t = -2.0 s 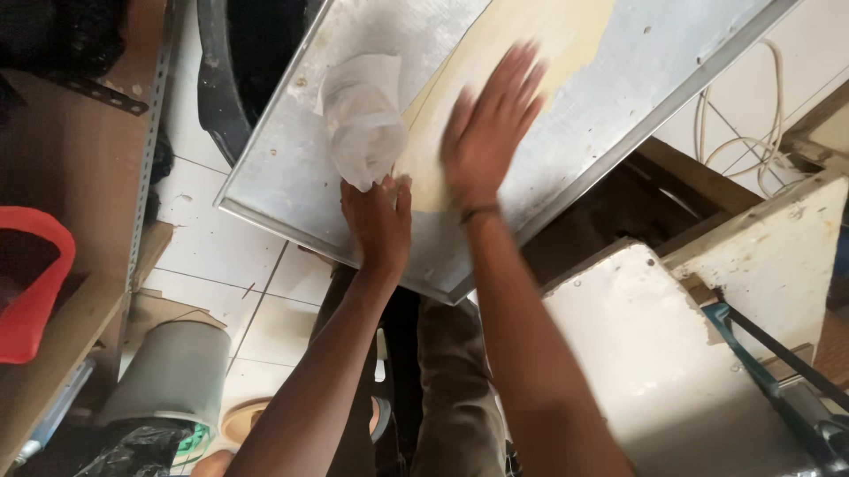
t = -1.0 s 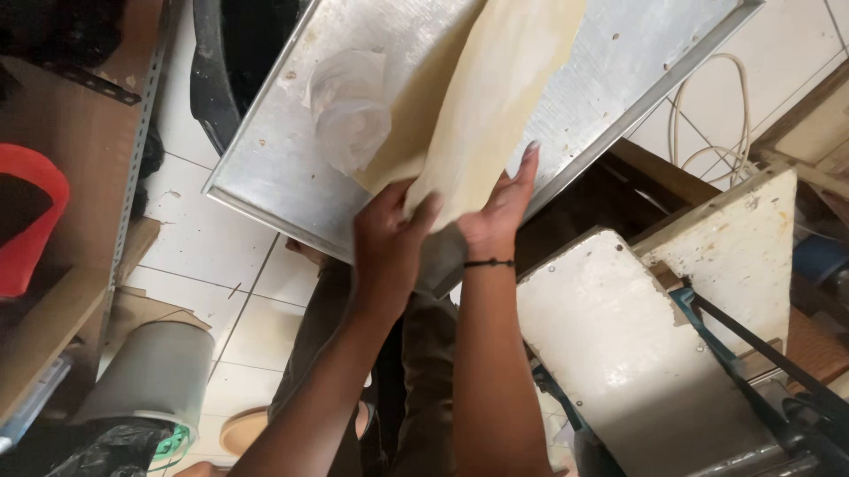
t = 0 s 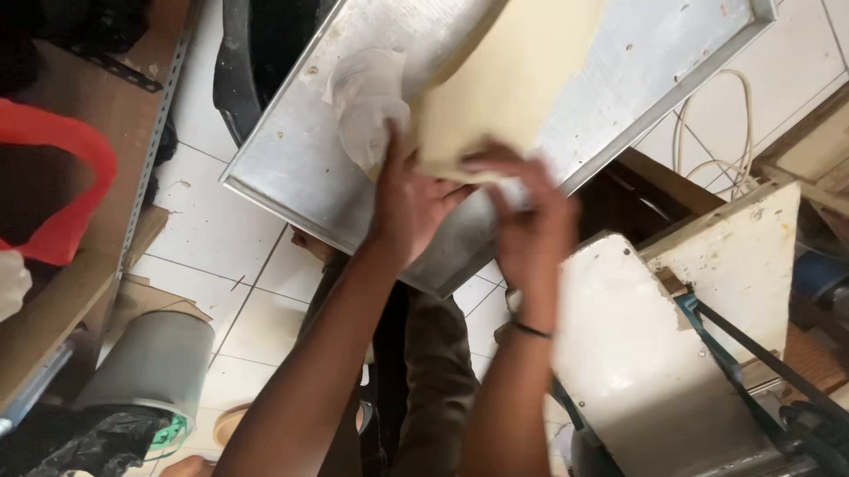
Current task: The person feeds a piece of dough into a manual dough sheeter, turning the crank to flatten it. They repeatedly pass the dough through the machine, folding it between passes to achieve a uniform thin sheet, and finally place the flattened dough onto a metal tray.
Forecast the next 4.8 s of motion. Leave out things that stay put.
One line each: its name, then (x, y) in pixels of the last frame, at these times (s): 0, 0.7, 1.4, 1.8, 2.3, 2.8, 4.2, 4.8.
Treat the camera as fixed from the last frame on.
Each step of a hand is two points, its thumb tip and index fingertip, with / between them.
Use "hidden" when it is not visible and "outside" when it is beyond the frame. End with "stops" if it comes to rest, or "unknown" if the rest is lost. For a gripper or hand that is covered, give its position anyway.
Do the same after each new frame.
long pale dough sheet: (511, 73) (510, 62) (508, 75) (497, 69) (451, 100) (469, 97) (512, 121) outside
left hand: (400, 124)/(456, 121) (440, 171)/(427, 167) (386, 198)/(392, 204) (371, 189)/(368, 218) (380, 189)/(372, 214) (376, 187)/(373, 215) (427, 266)/(439, 281) outside
right hand: (485, 192)/(475, 175) (487, 129)/(501, 117) (399, 129)/(394, 125) (377, 213)/(394, 174) (480, 42)/(505, 13) unknown

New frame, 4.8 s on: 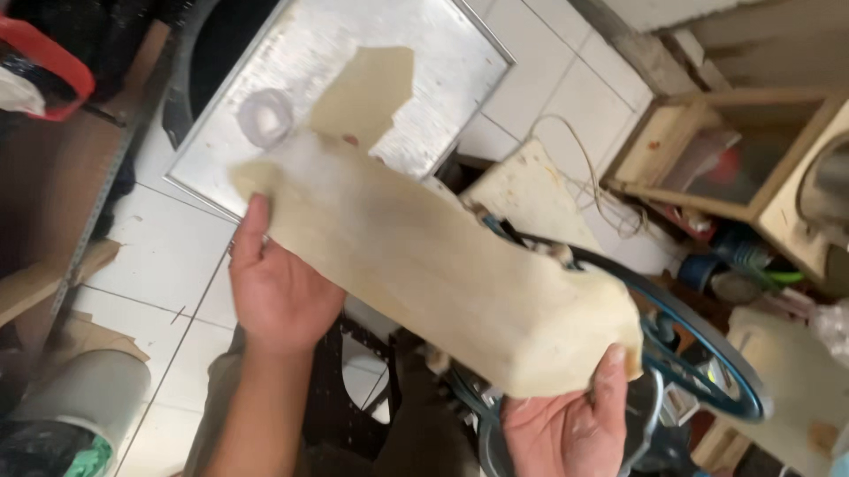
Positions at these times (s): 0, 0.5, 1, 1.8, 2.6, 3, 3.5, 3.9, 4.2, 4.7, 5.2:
long pale dough sheet: (431, 265) outside outside outside outside outside outside outside outside (671, 421) (662, 424)
left hand: (257, 195)/(332, 143) outside/(619, 325) (750, 471)/(781, 405) (655, 430)/(674, 401) (612, 362)/(638, 352) (620, 378)/(633, 360) outside (516, 290)/(512, 300) (537, 304)/(522, 308) (494, 265)/(485, 253) (494, 273)/(503, 263)
right hand: (626, 356)/(593, 300) outside outside outside outside outside outside outside outside outside outside

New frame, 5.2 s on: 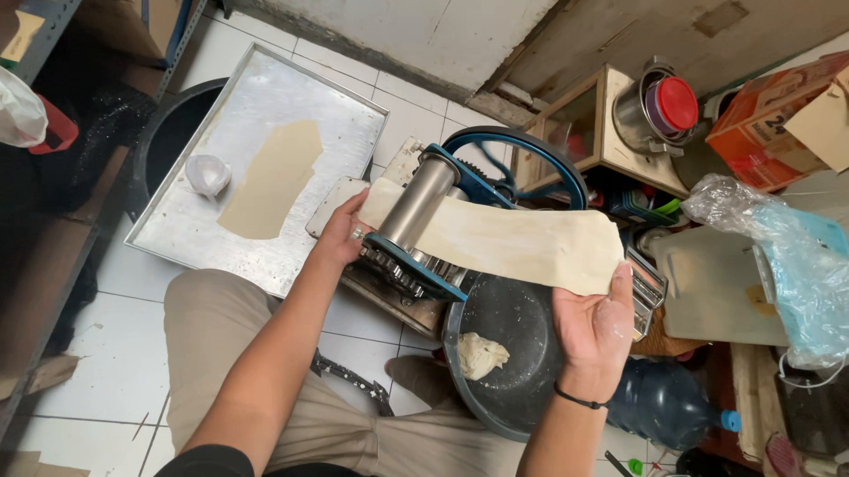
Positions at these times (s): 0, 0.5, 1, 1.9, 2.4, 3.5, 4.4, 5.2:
long pale dough sheet: (497, 241) (475, 238) (461, 238) (451, 233) (442, 232) (381, 196) (364, 163) (375, 151)
left hand: (365, 194)/(377, 197) (356, 199)/(370, 205) (347, 194)/(366, 202) (334, 157)/(359, 158) (333, 150)/(359, 152) (328, 130)/(353, 130) (333, 129)/(356, 128) (357, 130)/(375, 122)
right hand: (628, 259)/(605, 234) (606, 254)/(585, 234) (582, 253)/(563, 239) (543, 258)/(526, 248) (529, 251)/(508, 241) (485, 244)/(486, 215) (460, 236)/(456, 222) (474, 243)/(455, 226)

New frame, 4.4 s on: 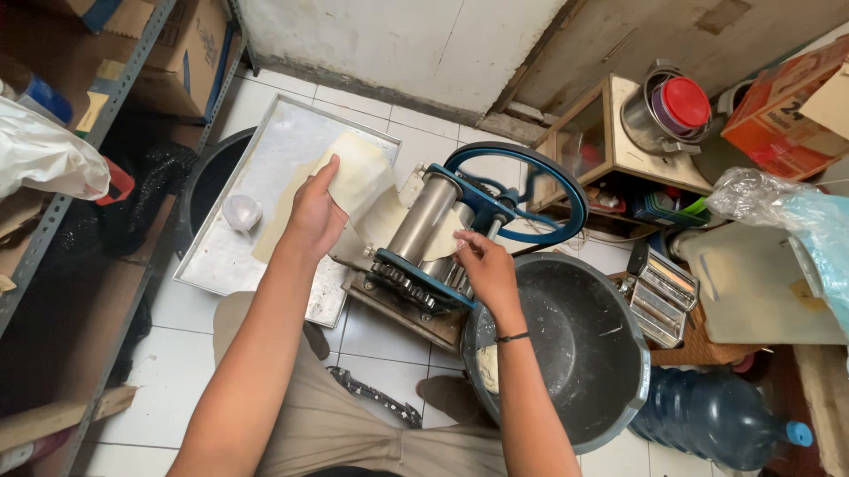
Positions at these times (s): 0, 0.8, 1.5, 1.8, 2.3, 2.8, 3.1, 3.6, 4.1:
long pale dough sheet: (365, 186) (369, 172) (332, 141) (311, 142) (317, 160) (411, 208) (420, 231) (537, 214) (542, 224)
left hand: (334, 158)/(356, 155) (350, 155)/(368, 147) (272, 115)/(310, 85) (226, 110)/(262, 75) (197, 124)/(229, 92) (275, 159)/(301, 132) (300, 160)/(339, 133) (547, 251)/(552, 182) (518, 242)/(520, 175)
right hand: (460, 245)/(456, 233) (469, 249)/(452, 235) (409, 214)/(392, 209) (399, 200)/(388, 192) (418, 198)/(415, 171) (555, 243)/(537, 226) (559, 254)/(543, 233) (555, 237)/(529, 204) (587, 234)/(554, 201)

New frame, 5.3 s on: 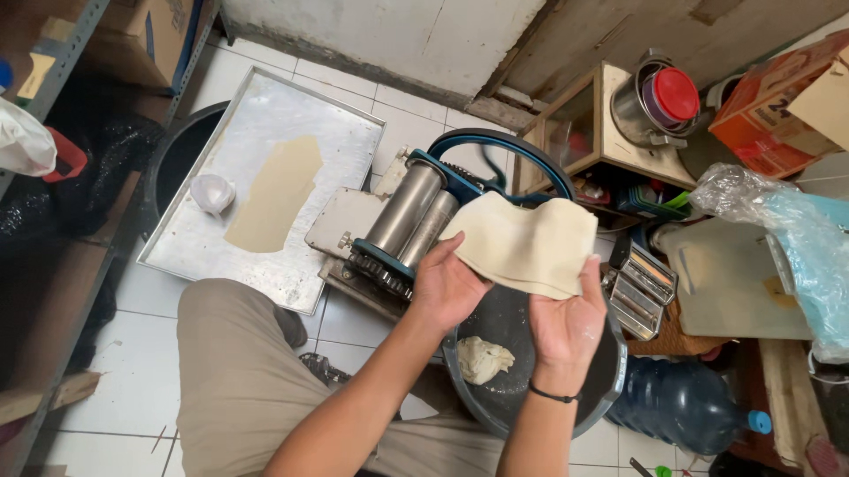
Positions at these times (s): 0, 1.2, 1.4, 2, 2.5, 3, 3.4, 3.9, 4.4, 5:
long pale dough sheet: (524, 245) (490, 244) (491, 244) (479, 246) (469, 239) (456, 233) (448, 232) (441, 236) (429, 233) (361, 195)
left hand: (463, 235)/(474, 226) (466, 244)/(473, 239) (477, 293)/(487, 285) (348, 194)/(365, 199) (391, 216)/(391, 228) (377, 211)/(375, 217) (341, 202)/(366, 206) (335, 216)/(354, 211) (326, 193)/(360, 193) (319, 170)/(347, 167)
right hand: (599, 257)/(582, 229) (566, 259)/(552, 245) (572, 255)/(558, 241) (546, 259)/(538, 242) (533, 249)/(520, 236) (513, 238)/(506, 227) (504, 244)/(501, 233) (480, 252)/(488, 238) (467, 239)/(470, 228) (453, 243)/(445, 227)

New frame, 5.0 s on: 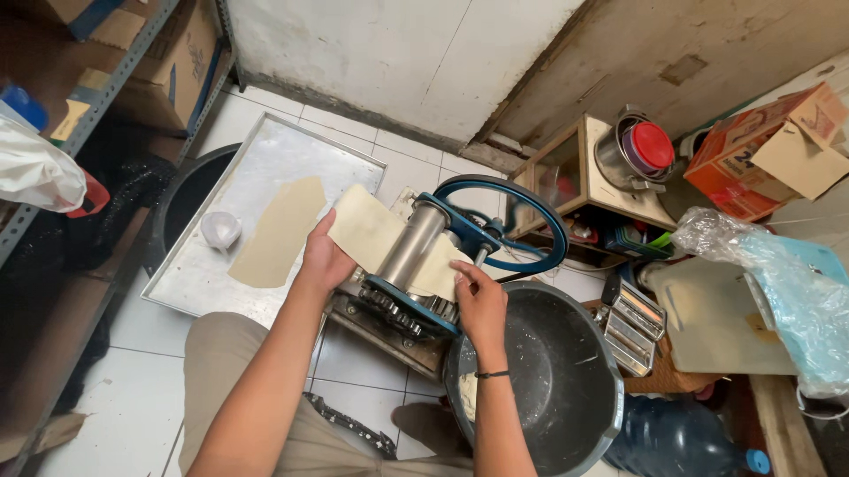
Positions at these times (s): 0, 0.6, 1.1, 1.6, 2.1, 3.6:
long pale dough sheet: (374, 232) (367, 222) (368, 212) (387, 212) (403, 227) (397, 171)
left hand: (334, 209)/(360, 206) (333, 192)/(360, 192) (347, 188)/(370, 185) (373, 196)/(395, 195) (399, 210)/(413, 210) (376, 156)/(408, 143)
right hand: (461, 278)/(453, 263) (449, 278)/(445, 263) (446, 281)/(441, 261) (440, 234)/(439, 220) (439, 207)/(442, 201) (438, 273)/(424, 260)

